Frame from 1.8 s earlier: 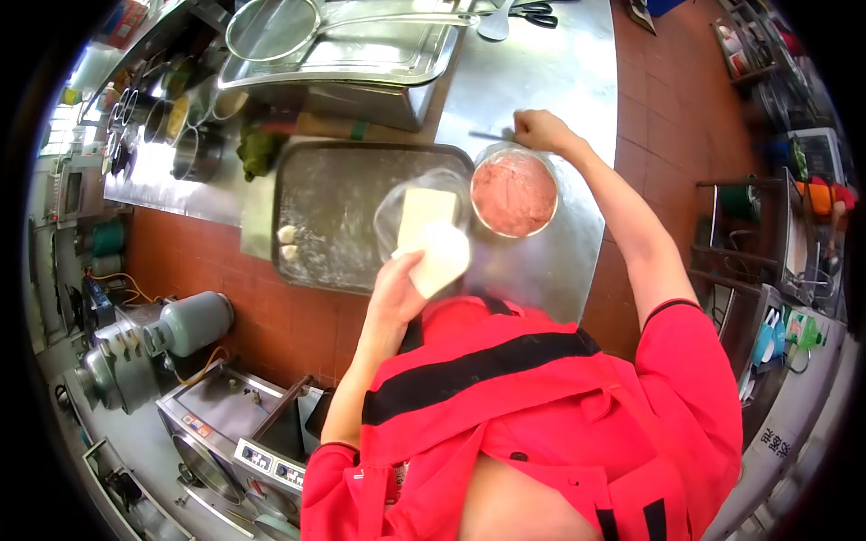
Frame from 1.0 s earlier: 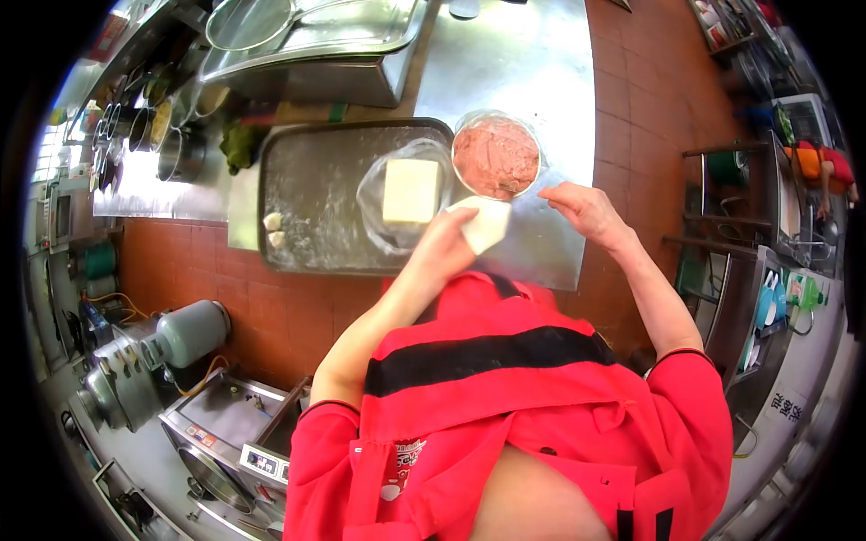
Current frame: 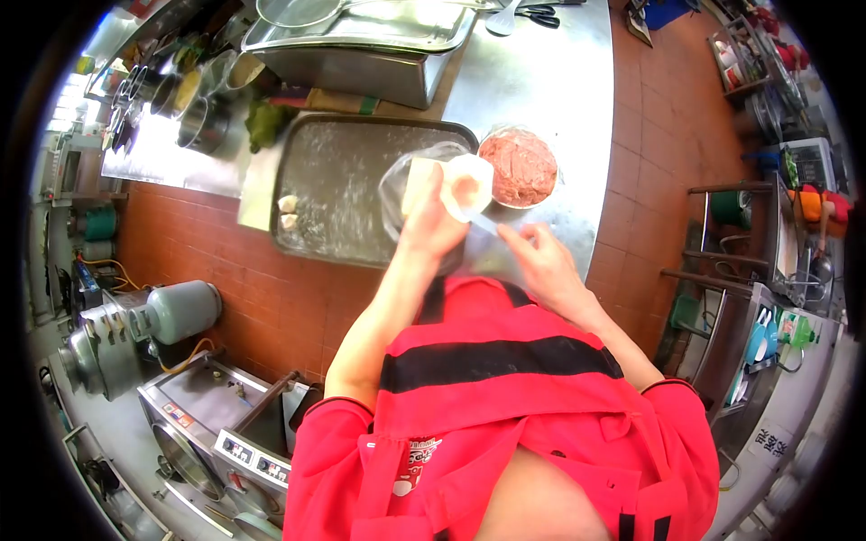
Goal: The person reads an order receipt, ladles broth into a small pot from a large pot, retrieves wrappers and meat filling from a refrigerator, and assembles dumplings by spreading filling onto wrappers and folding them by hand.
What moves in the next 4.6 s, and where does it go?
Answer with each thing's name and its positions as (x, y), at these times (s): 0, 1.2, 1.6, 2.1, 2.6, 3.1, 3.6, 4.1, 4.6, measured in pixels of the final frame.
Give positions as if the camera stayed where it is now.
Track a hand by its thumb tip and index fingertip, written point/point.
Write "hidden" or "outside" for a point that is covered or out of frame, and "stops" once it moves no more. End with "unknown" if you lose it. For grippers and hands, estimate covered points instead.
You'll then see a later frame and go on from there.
metal filling spreader with brown handle: (492, 227) (529, 208) (485, 209) (514, 201) (541, 197) (465, 198) (400, 222) (399, 190) (361, 210)
pale dumpling wrapper: (465, 188) (479, 219) (456, 196) (473, 202) (456, 208) (411, 207) (379, 231) (368, 218) (335, 211)
left hand: (431, 166)/(464, 159) (451, 193)/(481, 197) (422, 176)/(456, 167) (436, 177)/(477, 173) (410, 185)/(456, 179) (338, 191)/(427, 162) (341, 202)/(367, 209) (348, 186)/(357, 185) (321, 187)/(330, 184)
right hand: (528, 249)/(509, 230) (550, 225)/(540, 215) (526, 232)/(503, 214) (538, 217)/(523, 201) (570, 210)/(565, 201) (499, 206)/(485, 197) (434, 216)/(424, 209) (405, 185)/(395, 185) (370, 206)/(362, 202)

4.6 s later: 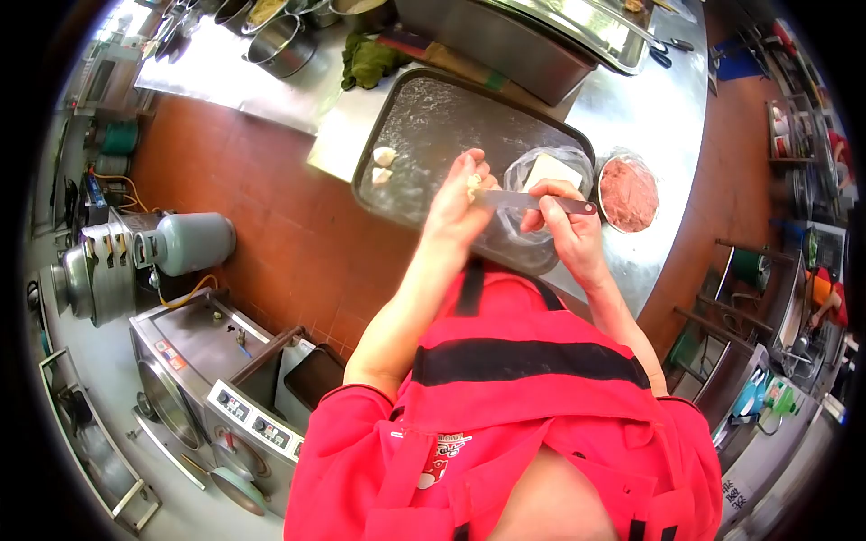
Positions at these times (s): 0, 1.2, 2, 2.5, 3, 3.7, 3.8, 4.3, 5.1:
metal filling spreader with brown handle: (533, 202) hidden (646, 225) (649, 245) (621, 245) (523, 197) (549, 201) (516, 177) hidden
pale dumpling wrapper: (475, 187) (390, 140) stops
pale dumpling wrapper: hidden (556, 185) (604, 241) (603, 241) (555, 207) (473, 205) (456, 191) (465, 177) (394, 123)
left hand: (468, 156)/(477, 156) (491, 198)/(502, 189) (597, 214)/(609, 218) (594, 209)/(613, 216) (531, 169)/(569, 178) (438, 154)/(466, 168) (437, 145)/(455, 157) (466, 144)/(476, 151) (454, 144)/(459, 131)
right hand: (548, 201)/(534, 193) (564, 197)/(564, 197) (658, 235)/(651, 226) (656, 259)/(652, 250) (636, 266)/(632, 255) (546, 197)/(537, 191) (557, 199)/(547, 194) (532, 171)/(523, 169) (559, 202)/(559, 200)

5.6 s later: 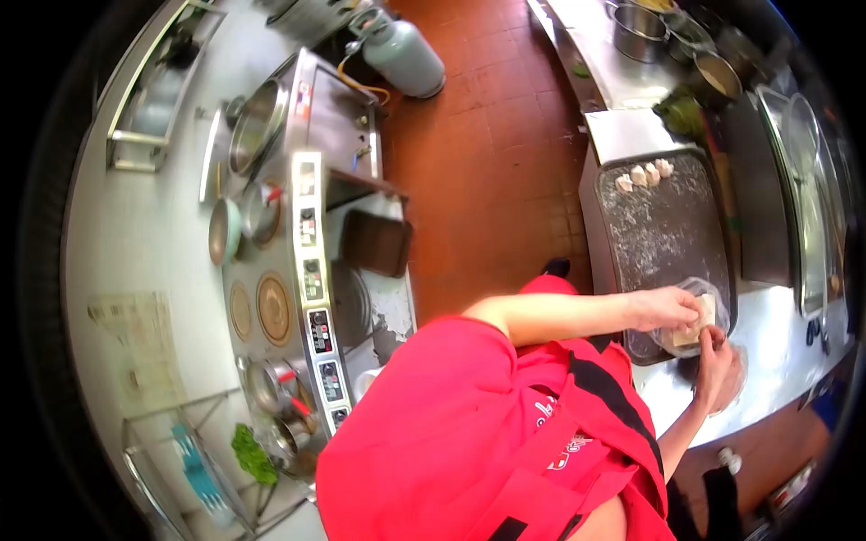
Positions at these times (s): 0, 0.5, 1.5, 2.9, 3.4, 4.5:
metal filling spreader with brown handle: hidden hidden (340, 225) (601, 360) (716, 423) (704, 390)
pale dumpling wrapper: (695, 319) (694, 327) (297, 278) (527, 314) (676, 369) (718, 366)
left hand: (698, 316)/(702, 317) (707, 324)/(713, 330) (300, 287)/(310, 269) (524, 307)/(556, 295) (678, 365)/(681, 365) (729, 331)/(728, 354)
right hand: (712, 331)/(711, 332) (706, 333)/(703, 332) (324, 223)/(331, 224) (639, 373)/(619, 365) (713, 428)/(715, 423) (684, 407)/(697, 403)

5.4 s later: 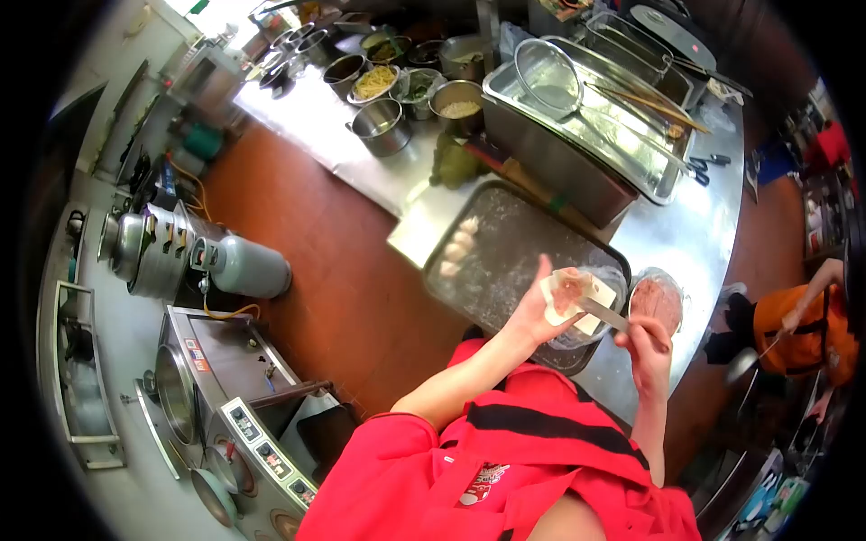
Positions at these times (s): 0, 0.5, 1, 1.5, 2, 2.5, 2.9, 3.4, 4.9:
metal filling spreader with brown handle: (612, 318) (602, 320) (601, 300) hidden hidden hidden (656, 342) (662, 338) (658, 333)
pale dumpling wrapper: (567, 293) (567, 290) (557, 275) (465, 263) (464, 269) stops
pale dumpling wrapper: hidden hidden hidden (588, 297) (588, 296) (591, 301) (603, 317) (618, 331) (606, 303)
left hand: (546, 257)/(573, 276) (573, 258)/(581, 248) (556, 268)/(560, 268) (470, 282)/(476, 278) (473, 278)/(474, 265) (572, 317)/(579, 314) (599, 293)/(612, 289) (618, 300)/(629, 313) (597, 273)/(618, 286)
right hand: (635, 329)/(631, 323) (617, 325)/(611, 318) (618, 301)/(612, 296) (599, 315)/(597, 312) (579, 316)/(583, 316) (614, 303)/(610, 303) (692, 310)/(665, 309) (662, 343)/(663, 335) (660, 345)/(661, 338)

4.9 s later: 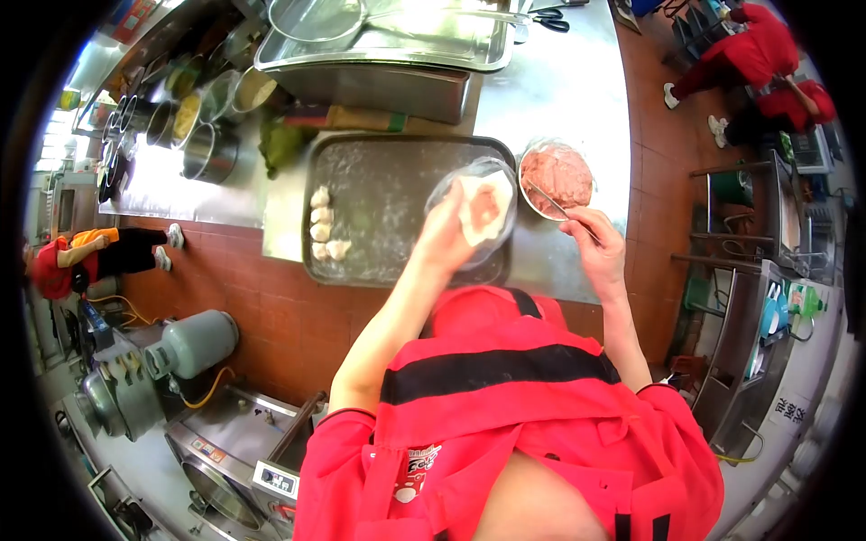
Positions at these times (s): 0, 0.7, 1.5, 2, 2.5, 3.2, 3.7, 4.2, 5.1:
metal filling spreader with brown handle: (562, 212) (571, 212) (490, 210) (471, 253) (466, 199) (484, 205) (504, 214) (520, 215) hidden
pale dumpling wrapper: (483, 207) (486, 208) (432, 226) (403, 199) (415, 208) (435, 201) (434, 215) (394, 221) (341, 229)
left hand: (456, 180)/(488, 181) (466, 185)/(497, 187) (386, 209)/(430, 194) (361, 187)/(399, 163) (379, 172)/(397, 200) (419, 182)/(429, 171) (427, 214)/(434, 211) (341, 231)/(344, 219) (352, 253)/(346, 245)
right hand: (571, 225)/(569, 216) (590, 220)/(584, 216) (522, 205)/(514, 199) (485, 272)/(479, 259) (490, 195)/(480, 192) (510, 195)/(496, 193) (534, 200)/(525, 198) (550, 205)/(538, 202) (469, 231)/(474, 226)

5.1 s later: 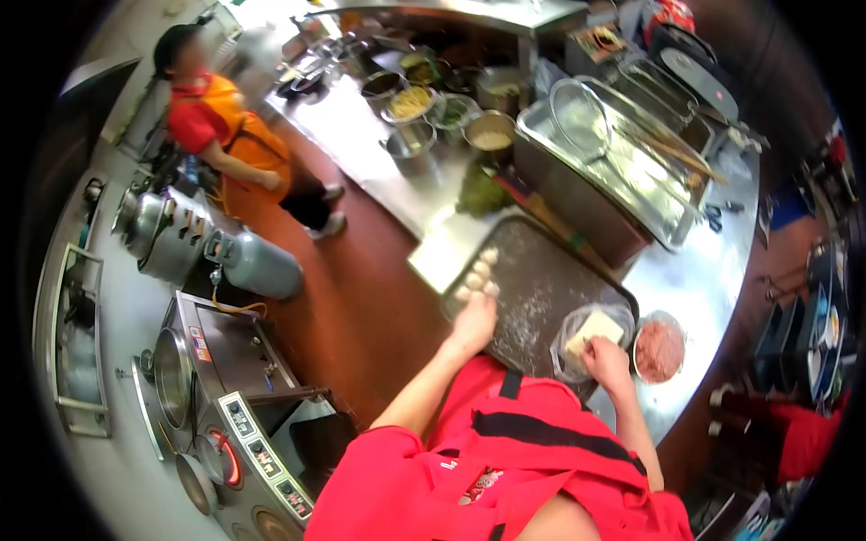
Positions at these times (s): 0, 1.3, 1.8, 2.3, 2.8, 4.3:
metal filling spreader with brown handle: hidden (685, 398) (665, 377) (664, 389) stops
pale dumpling wrapper: (594, 337) (608, 359) (626, 377) (626, 377) (628, 377) (629, 357)
left hand: (492, 314)/(490, 304) (606, 339)/(619, 338) (630, 354)/(635, 362) (629, 354)/(636, 364) (632, 354)/(640, 364) (626, 330)/(639, 340)
right hand: (586, 353)/(591, 352) (695, 407)/(694, 402) (667, 385)/(665, 378) (674, 392)/(670, 385) (665, 394)/(662, 388) (661, 397)/(662, 390)

